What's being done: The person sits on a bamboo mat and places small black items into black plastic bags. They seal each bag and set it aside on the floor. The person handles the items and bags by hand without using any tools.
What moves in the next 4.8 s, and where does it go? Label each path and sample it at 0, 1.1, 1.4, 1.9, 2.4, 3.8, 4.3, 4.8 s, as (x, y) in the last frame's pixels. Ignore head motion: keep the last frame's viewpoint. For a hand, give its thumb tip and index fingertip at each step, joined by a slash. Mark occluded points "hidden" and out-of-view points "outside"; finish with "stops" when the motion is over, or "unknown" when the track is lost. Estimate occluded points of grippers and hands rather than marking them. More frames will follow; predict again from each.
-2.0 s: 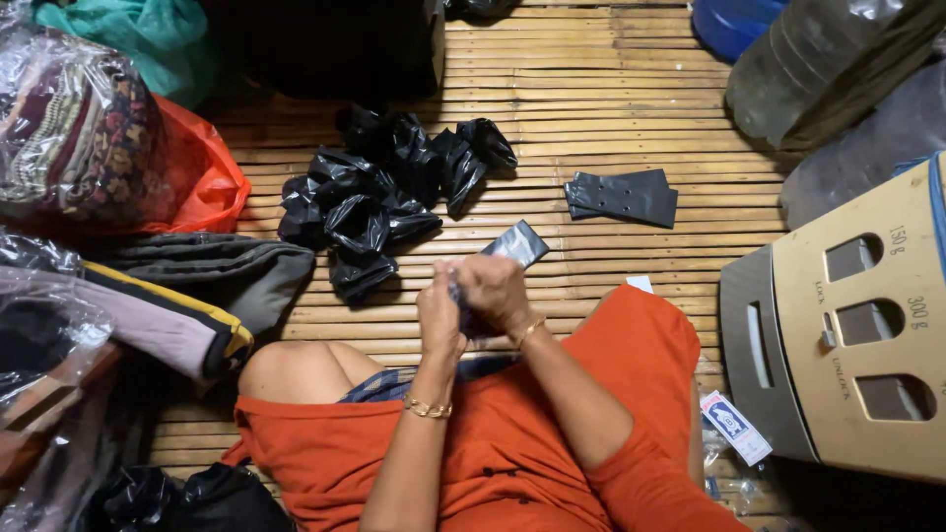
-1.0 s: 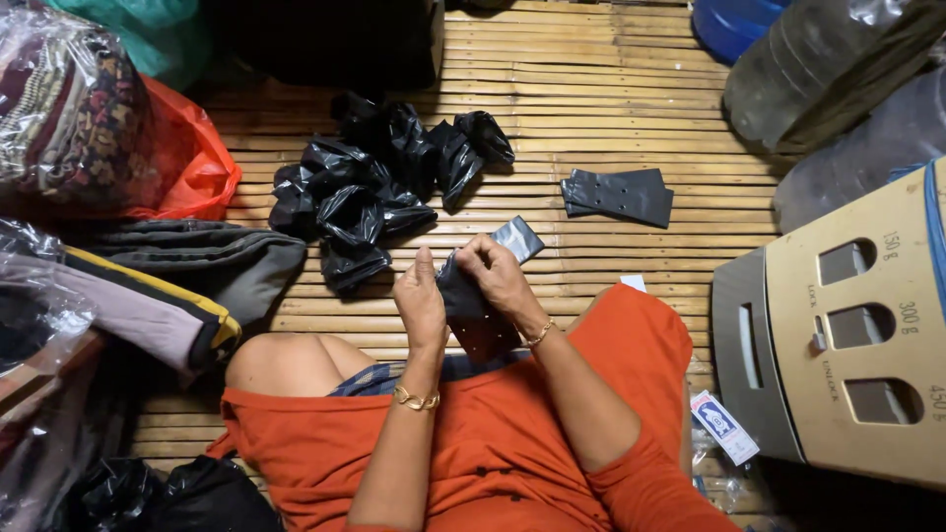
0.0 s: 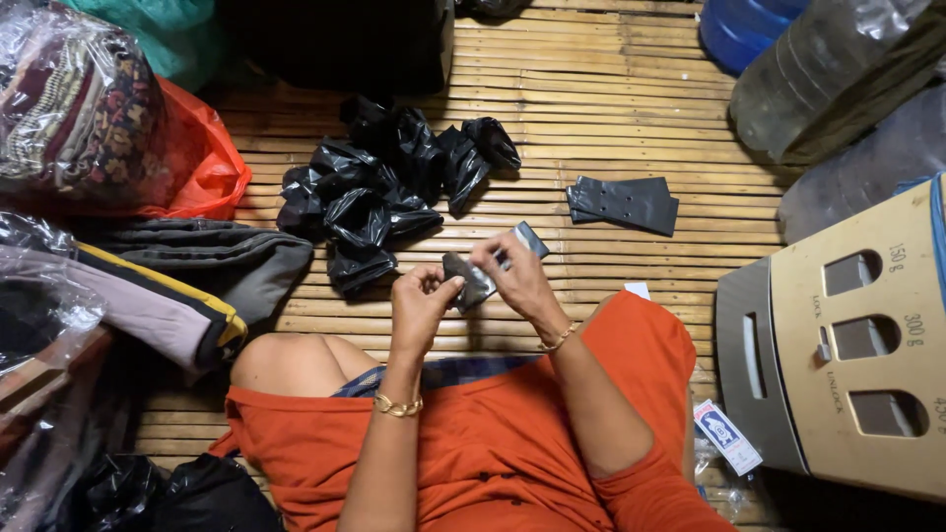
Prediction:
black perforated plastic bag: (469, 281) (467, 296) (477, 280) (486, 293) (458, 318) (466, 267) (447, 277) (451, 265)
left hand: (458, 281)/(449, 281) (467, 282)/(452, 304) (462, 285)/(449, 306) (471, 294)/(457, 286) (455, 342)/(436, 315) (451, 280)/(438, 279) (406, 272)/(403, 277) (437, 280)/(424, 270)
right hand: (473, 256)/(476, 253) (470, 268)/(469, 258) (495, 253)/(496, 234) (474, 253)/(481, 225) (466, 337)/(459, 296) (450, 284)/(465, 291) (433, 309)/(445, 311) (461, 268)/(471, 286)

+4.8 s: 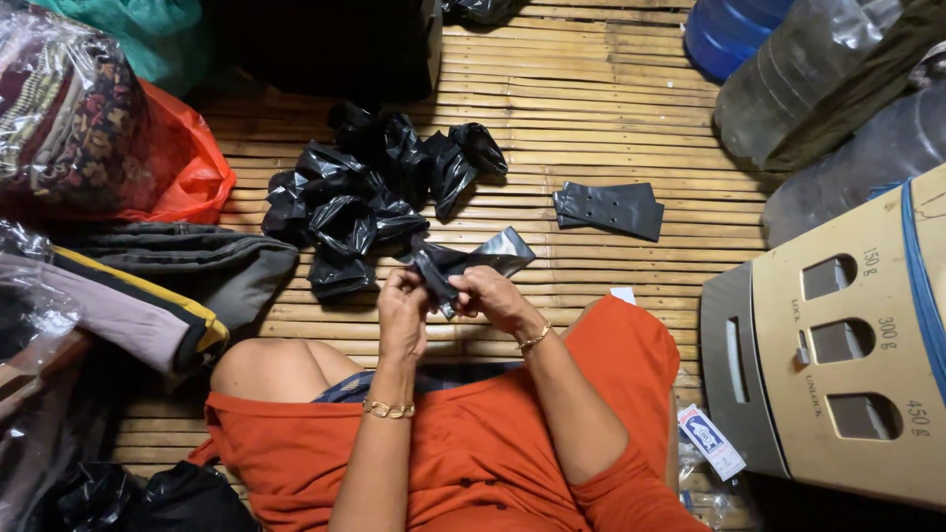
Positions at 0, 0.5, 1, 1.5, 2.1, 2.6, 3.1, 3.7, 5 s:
black perforated plastic bag: (443, 272) (406, 295) (450, 282) (403, 299) (440, 285) (500, 280) (350, 162) (466, 218) (466, 218)
black perforated plastic bag: (504, 250) (504, 250) (504, 250) (504, 250) (504, 250) (504, 250) (504, 250) (504, 250) (471, 243)
left hand: (429, 287)/(417, 277) (398, 285)/(390, 279) (425, 302)/(423, 295) (378, 290)/(371, 279) (409, 294)/(395, 267) (500, 324)/(506, 290) (374, 213)/(337, 187) (458, 328)/(446, 308) (463, 331)/(460, 303)
right hand: (452, 275)/(463, 292) (443, 320)/(456, 342) (472, 278)/(463, 265) (427, 322)/(422, 285) (457, 282)/(458, 245) (523, 256)/(517, 231) (454, 291)/(468, 267) (466, 280)/(469, 272) (457, 286)/(461, 283)

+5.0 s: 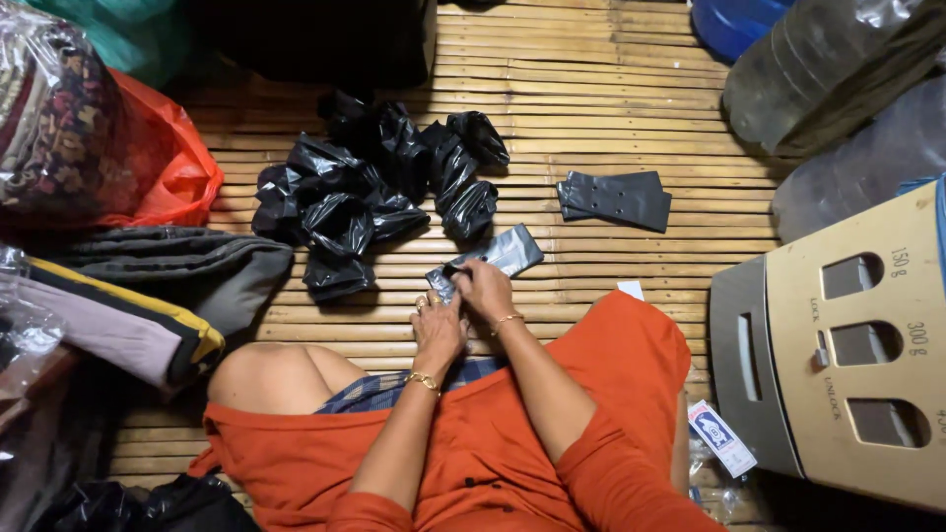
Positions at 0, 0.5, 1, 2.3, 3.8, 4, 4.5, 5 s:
black perforated plastic bag: (488, 262) (477, 257) (472, 266) (505, 257) (478, 324) (455, 294) (457, 304) (470, 304)
left hand: (464, 322)/(460, 293) (457, 314)/(451, 278) (460, 320)/(449, 296) (449, 265)/(443, 258) (433, 251)/(457, 295) (428, 245)/(452, 292) (426, 255)/(444, 283) (462, 287)/(461, 283)
right hand: (456, 276)/(460, 272) (474, 256)/(473, 257) (464, 257)/(467, 259) (563, 212)/(555, 219) (460, 243)/(482, 268) (473, 266)/(448, 253) (475, 266)/(477, 265) (474, 263)/(470, 261)

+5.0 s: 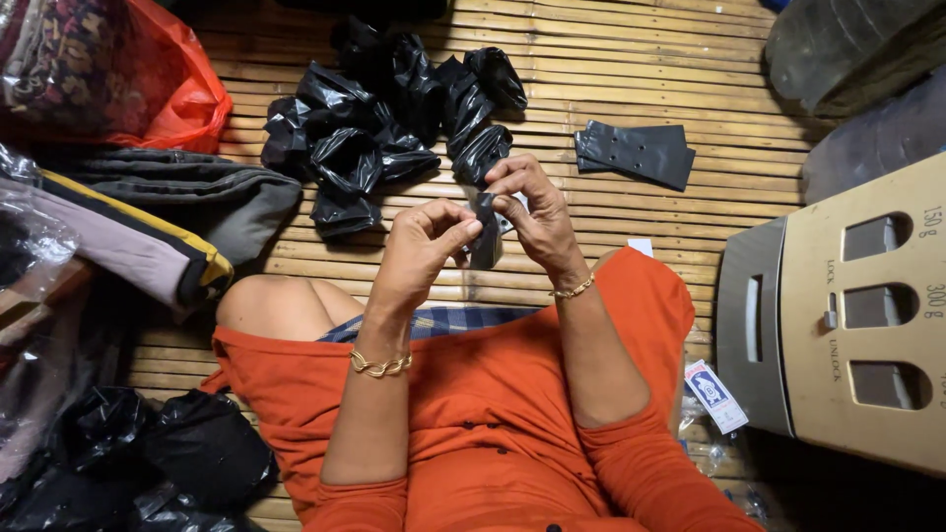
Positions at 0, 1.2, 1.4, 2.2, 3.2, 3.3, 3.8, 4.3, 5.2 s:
black perforated plastic bag: (483, 231) (452, 209) (465, 210) (490, 216) (416, 106) (410, 86) stops
black perforated plastic bag: (543, 194) (543, 194) (543, 194) (543, 194) (543, 194) (543, 194) (499, 204) (489, 207) (522, 207)
left hand: (477, 225)/(476, 222) (476, 208)/(452, 197) (461, 221)/(450, 208) (486, 244)/(470, 224) (404, 151)/(405, 141) (410, 127)/(380, 104) (463, 265)/(455, 245) (478, 269)/(471, 251) (490, 234)/(482, 220)
right hand: (490, 200)/(487, 198) (464, 202)/(465, 201) (486, 185)/(485, 192) (492, 208)/(498, 175) (498, 186)/(507, 160) (475, 212)/(487, 185) (478, 218)/(478, 213) (469, 216)/(482, 196) (535, 174)/(536, 176)

